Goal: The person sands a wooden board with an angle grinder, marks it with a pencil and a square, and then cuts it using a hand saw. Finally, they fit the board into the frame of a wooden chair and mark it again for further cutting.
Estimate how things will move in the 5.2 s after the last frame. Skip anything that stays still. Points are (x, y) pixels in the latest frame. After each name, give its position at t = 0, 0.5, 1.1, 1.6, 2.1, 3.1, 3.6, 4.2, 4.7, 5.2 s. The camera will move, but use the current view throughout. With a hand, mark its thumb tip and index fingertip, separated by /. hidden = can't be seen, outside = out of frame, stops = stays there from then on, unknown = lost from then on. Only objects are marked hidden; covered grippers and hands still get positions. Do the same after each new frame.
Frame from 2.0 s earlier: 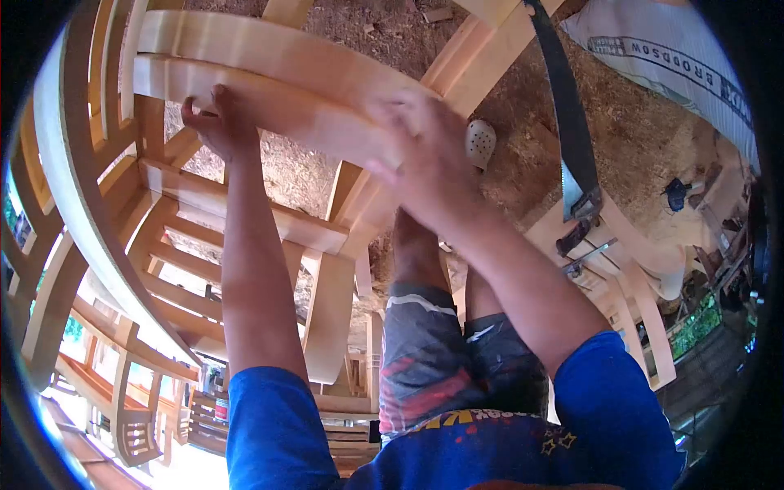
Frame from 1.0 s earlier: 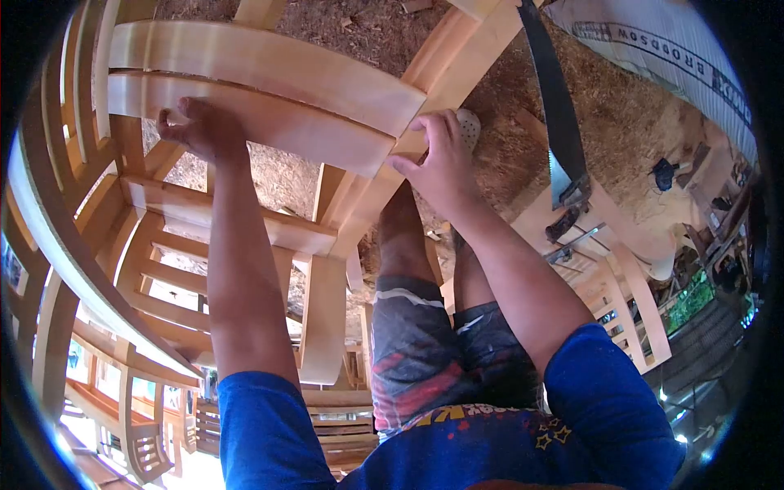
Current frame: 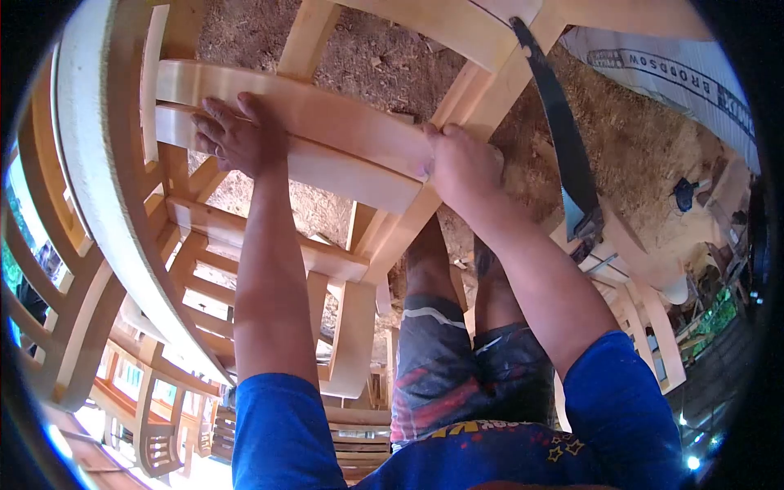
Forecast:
long curved wooden board: (88, 153) (88, 153) (88, 153) (88, 153) (88, 153) (123, 27) (117, 33) hidden hidden hidden
hand saw with dark blade: (570, 153) (570, 153) (570, 153) (570, 153) (570, 153) (563, 148) (563, 226) (567, 269) (558, 269) (556, 262)
left hand: (245, 93)/(205, 100) (243, 95)/(202, 100) (424, 236)/(399, 211) (380, 230)/(369, 215) (378, 250)/(372, 238) (163, 275)/(116, 251) (173, 285)/(119, 256) (154, 279)/(109, 250) stops
right hand: (422, 164)/(434, 134) (424, 166)/(428, 125) (486, 283)/(484, 272) (482, 264)/(484, 255) (492, 275)/(495, 265) (584, 162)/(588, 163) (588, 257)/(585, 258) (584, 277)/(580, 281) (572, 274)/(570, 270) (571, 280)/(579, 274)

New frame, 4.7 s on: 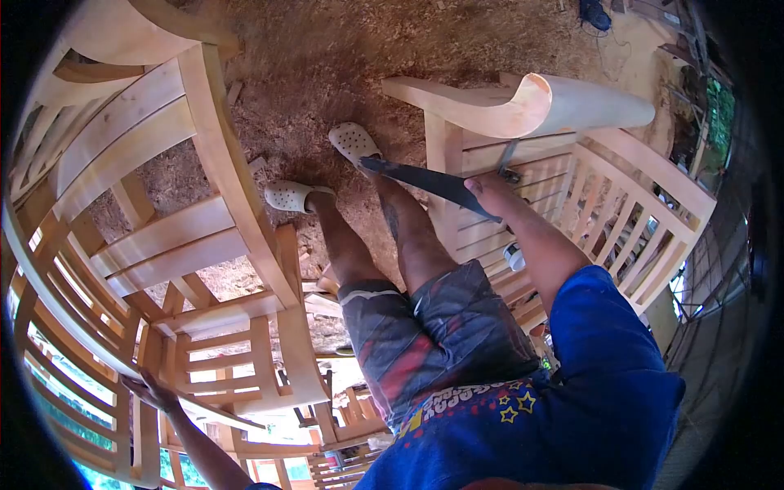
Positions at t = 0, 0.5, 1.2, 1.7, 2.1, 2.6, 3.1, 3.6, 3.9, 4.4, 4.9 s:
long curved wooden board: (43, 288) (44, 286) (47, 278) (28, 271) (36, 275) (54, 284) (81, 281) (292, 74) (279, 15) outside (193, 109)
hand saw with dark blade: (447, 187) (453, 179) (463, 182) (441, 171) (459, 173) (474, 153) (487, 169) stops
left hand: (139, 368)/(118, 367) (140, 367)/(120, 367) (139, 363)/(119, 366) (138, 366)/(120, 365) (141, 366)/(118, 368) (146, 365)/(121, 369) (173, 374)/(148, 368) (348, 335)/(262, 306) (255, 277)/(186, 227) (237, 162)/(192, 158) (235, 166)/(198, 155)
right hand: (465, 182)/(470, 178) (487, 184)/(493, 171) (457, 253)/(459, 247) (459, 194)/(468, 159) (478, 206)/(481, 160) (493, 185)/(495, 146) (449, 200)/(443, 176) (235, 333)/(227, 219) unknown

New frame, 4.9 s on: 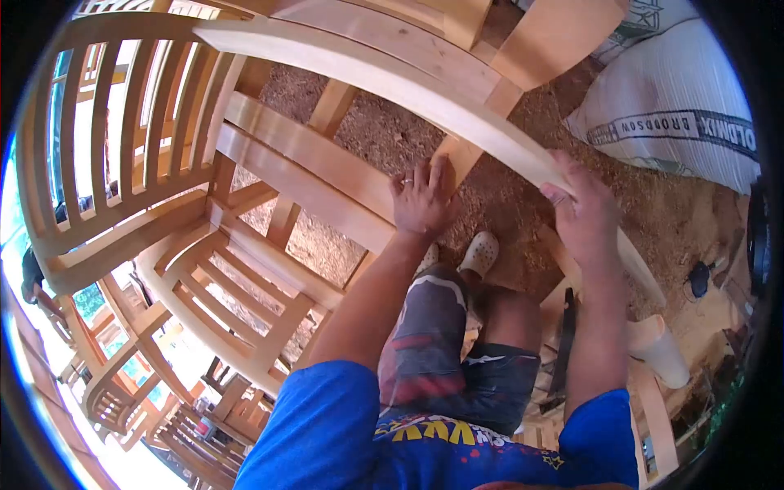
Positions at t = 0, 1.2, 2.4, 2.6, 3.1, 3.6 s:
long curved wooden board: (484, 129) (419, 133) (423, 157) (485, 169) (509, 128) (529, 135)
left hand: (452, 196)/(440, 156) (325, 67)/(294, 75) (320, 57)/(304, 54) (317, 63)/(311, 61) (336, 44)/(330, 41) (343, 38)/(338, 36)
right hand: (547, 184)/(553, 151) (445, 157)/(448, 125) (444, 210)/(439, 188) (492, 262)/(497, 247) (594, 391)/(602, 387) (540, 374)/(543, 371)

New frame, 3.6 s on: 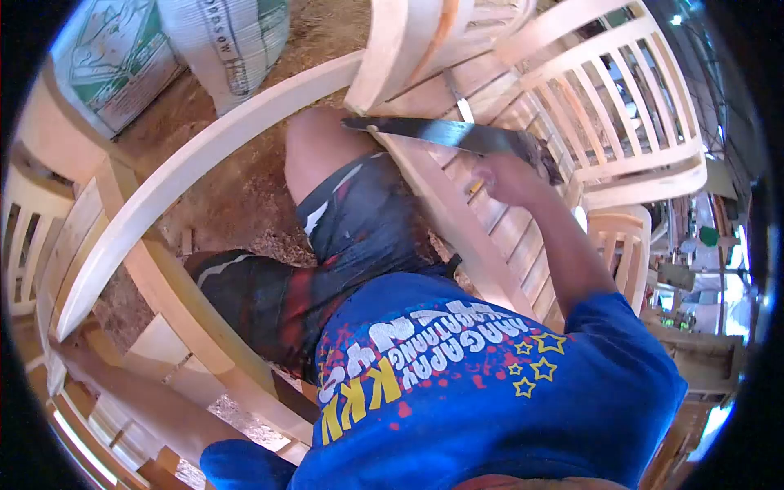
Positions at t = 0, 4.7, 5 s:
long curved wooden board: (196, 162) hidden (176, 183)
yellow pencil: (475, 187) hidden (166, 167)

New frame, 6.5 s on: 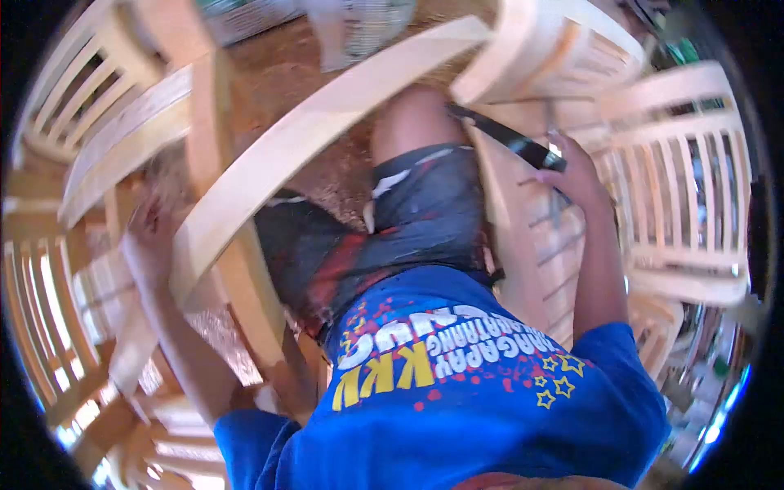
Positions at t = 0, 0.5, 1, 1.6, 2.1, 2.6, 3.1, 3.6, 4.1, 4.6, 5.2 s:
hand saw with dark blade: (521, 145) (505, 240) (541, 237) stops
metal combination square: (555, 184) (555, 184) (557, 160) (601, 120) (184, 123) (190, 206) (210, 211) (188, 213) (204, 208) stops
yellow pencil: (568, 202) (551, 223) (565, 155) hidden hidden (221, 210) (265, 166) (279, 164) (272, 164) (231, 194) (227, 202)
left hand: (163, 207)/(155, 196) (164, 210)/(156, 199) (161, 209)/(155, 200) (158, 209)/(151, 202) (139, 213)/(148, 214) (186, 231)/(171, 207) (184, 220)/(178, 209) (172, 234)/(167, 224) (184, 224)/(177, 217) stops
right hand: (546, 174)/(556, 138) (549, 247)/(539, 213) (554, 167)/(564, 153) (602, 107)/(611, 103) (209, 89)/(215, 62) (225, 235)/(203, 213) (271, 195)/(244, 170) (280, 189)/(259, 166) (273, 188)/(254, 165) (221, 209)/(230, 209) (217, 218)/(230, 217)

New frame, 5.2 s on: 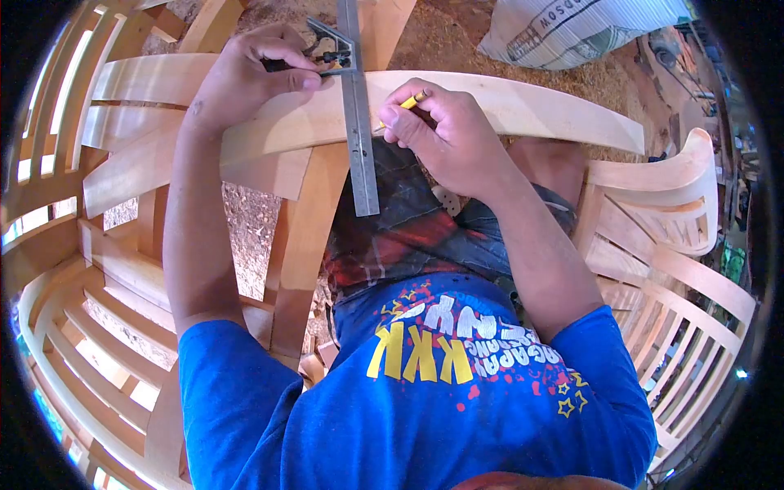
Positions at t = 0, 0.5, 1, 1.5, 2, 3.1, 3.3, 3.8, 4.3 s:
long curved wooden board: (371, 104) (371, 104) (371, 104) (371, 104) (371, 104) (371, 104) (371, 104) (371, 104) (428, 89)
metal combination square: (353, 88) (352, 88) (355, 86) (357, 86) (353, 82) (462, 52) (476, 144) (600, 264) (593, 250)
yellow pencil: (405, 107) (400, 108) (394, 114) (399, 107) (397, 77) (546, 211) (605, 247) (637, 312) hidden
left hand: (315, 84)/(313, 71) (315, 84)/(309, 71) (317, 82)/(308, 70) (314, 83)/(310, 71) (317, 83)/(311, 71) (251, 43)/(267, 15) (261, 48)/(265, 34) (277, 48)/(277, 37) (301, 84)/(297, 69)
right hand: (384, 114)/(388, 122) (380, 117)/(385, 123) (371, 113)/(378, 116) (376, 106)/(379, 107) (378, 78)/(376, 72) (522, 230)/(508, 210) (586, 258)/(564, 241) (628, 312)/(626, 306) (620, 290)/(626, 279)

